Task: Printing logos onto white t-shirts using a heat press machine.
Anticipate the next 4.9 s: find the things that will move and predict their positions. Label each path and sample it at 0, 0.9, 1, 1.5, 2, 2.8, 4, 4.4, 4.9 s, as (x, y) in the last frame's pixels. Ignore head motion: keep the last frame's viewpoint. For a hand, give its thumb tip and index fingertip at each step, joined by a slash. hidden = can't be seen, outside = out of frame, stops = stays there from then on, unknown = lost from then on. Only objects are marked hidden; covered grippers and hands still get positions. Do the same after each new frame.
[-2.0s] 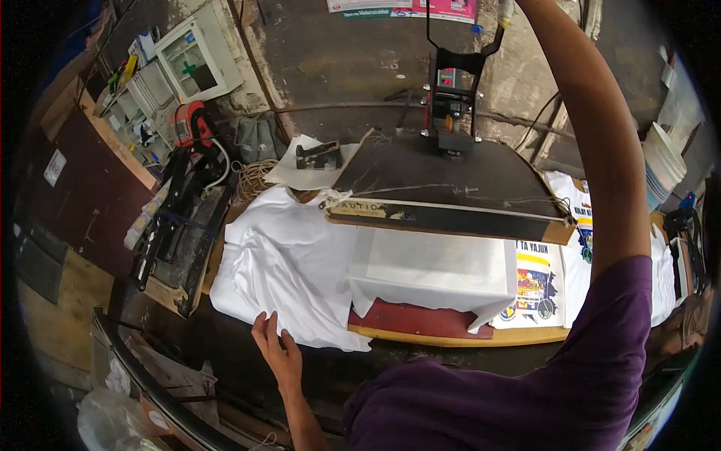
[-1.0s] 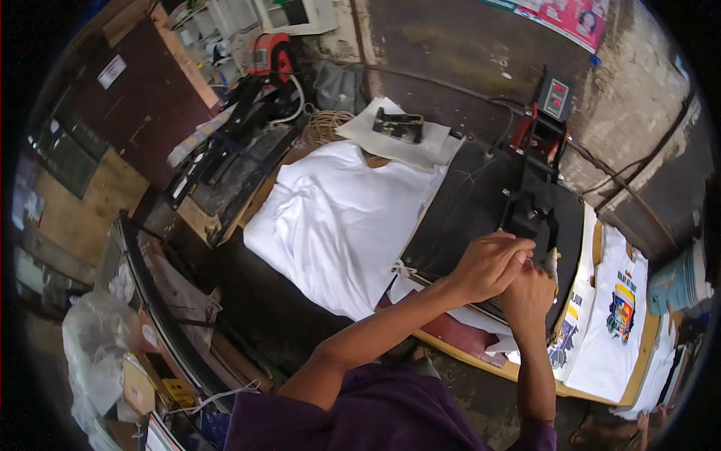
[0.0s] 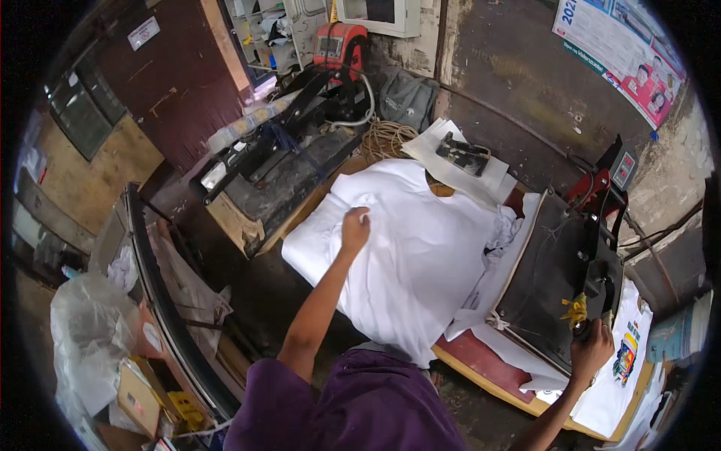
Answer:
plain white t-shirt: (381, 271) (386, 287) (388, 292) (394, 305) (380, 356) (372, 292) (388, 270) stops
left hand: (368, 215)/(372, 210) (381, 242)/(381, 241) (385, 251)/(386, 248) (385, 272)/(395, 280) (283, 253)/(303, 249) (418, 412)/(439, 402) (359, 271)/(360, 249) stops
right hand: (584, 334)/(593, 327) (473, 325)/(488, 304) (422, 302)/(428, 289) (414, 289)/(412, 287) (539, 428)/(536, 426) (431, 419)/(442, 409) (621, 325)/(623, 324) (614, 328)/(613, 328) (608, 324)/(606, 326)

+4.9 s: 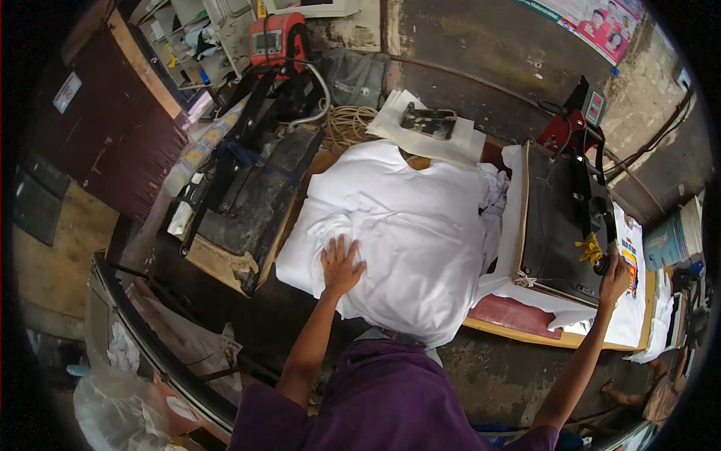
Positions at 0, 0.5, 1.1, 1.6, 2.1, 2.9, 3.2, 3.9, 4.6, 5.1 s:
left hand: (360, 265)/(353, 242) (324, 257)/(325, 258) (324, 251)/(321, 253) (322, 244)/(321, 247) (363, 253)/(362, 239) (365, 256)/(362, 242) (365, 256)/(362, 242) (362, 258)/(358, 242) (400, 299)/(399, 281) (394, 292)/(395, 272)
right hand: (615, 251)/(612, 252) (615, 251)/(613, 251) (615, 249)/(612, 250) (616, 250)/(612, 251) (614, 250)/(609, 254) (607, 250)/(602, 258) (608, 251)/(603, 260) (605, 249)/(600, 259) (598, 251)/(596, 258) (595, 259)/(598, 250)

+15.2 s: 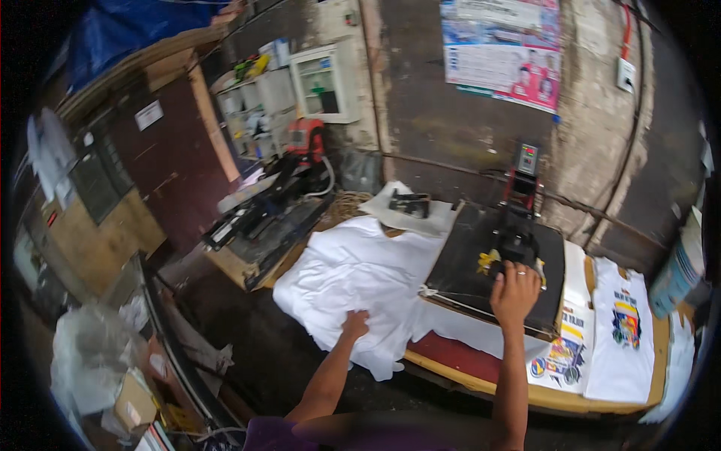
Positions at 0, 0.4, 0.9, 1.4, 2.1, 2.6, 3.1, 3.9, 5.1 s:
right hand: (505, 277)/(513, 264) (503, 276)/(511, 264) (506, 278)/(514, 266) (509, 278)/(515, 268) (512, 278)/(518, 271) (512, 277)/(519, 270) (512, 278)/(517, 270) (512, 279)/(518, 270) (497, 282)/(511, 280)

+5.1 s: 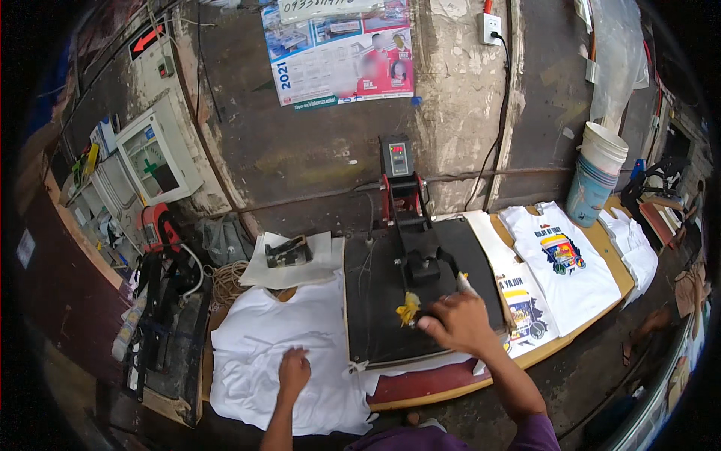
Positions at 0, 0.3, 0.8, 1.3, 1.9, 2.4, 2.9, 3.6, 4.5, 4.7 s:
black heat press lid with handle: (419, 288) (419, 288) (419, 288) (419, 288) (424, 265) (425, 263) (429, 257) stops
translucent white cover sheet: hidden hidden hidden hidden hidden (424, 330) (424, 330) (446, 335) (509, 206) (484, 241)
left hand: (307, 360)/(310, 352) (440, 323)/(436, 296) (468, 333)/(454, 305) (466, 331)/(453, 305) (475, 298)/(460, 263) (280, 275)/(279, 259) (384, 365)/(385, 358) (458, 419)/(468, 412) (490, 386)/(488, 381) (483, 395)/(480, 390)
right hand: (426, 327)/(439, 312) (436, 329)/(438, 321) (430, 340)/(436, 336) (427, 335)/(430, 326) (444, 309)/(442, 291) (417, 68)/(411, 53) (445, 342)/(450, 342) (504, 341)/(506, 339) (521, 231)/(521, 224) (497, 268)/(498, 262)

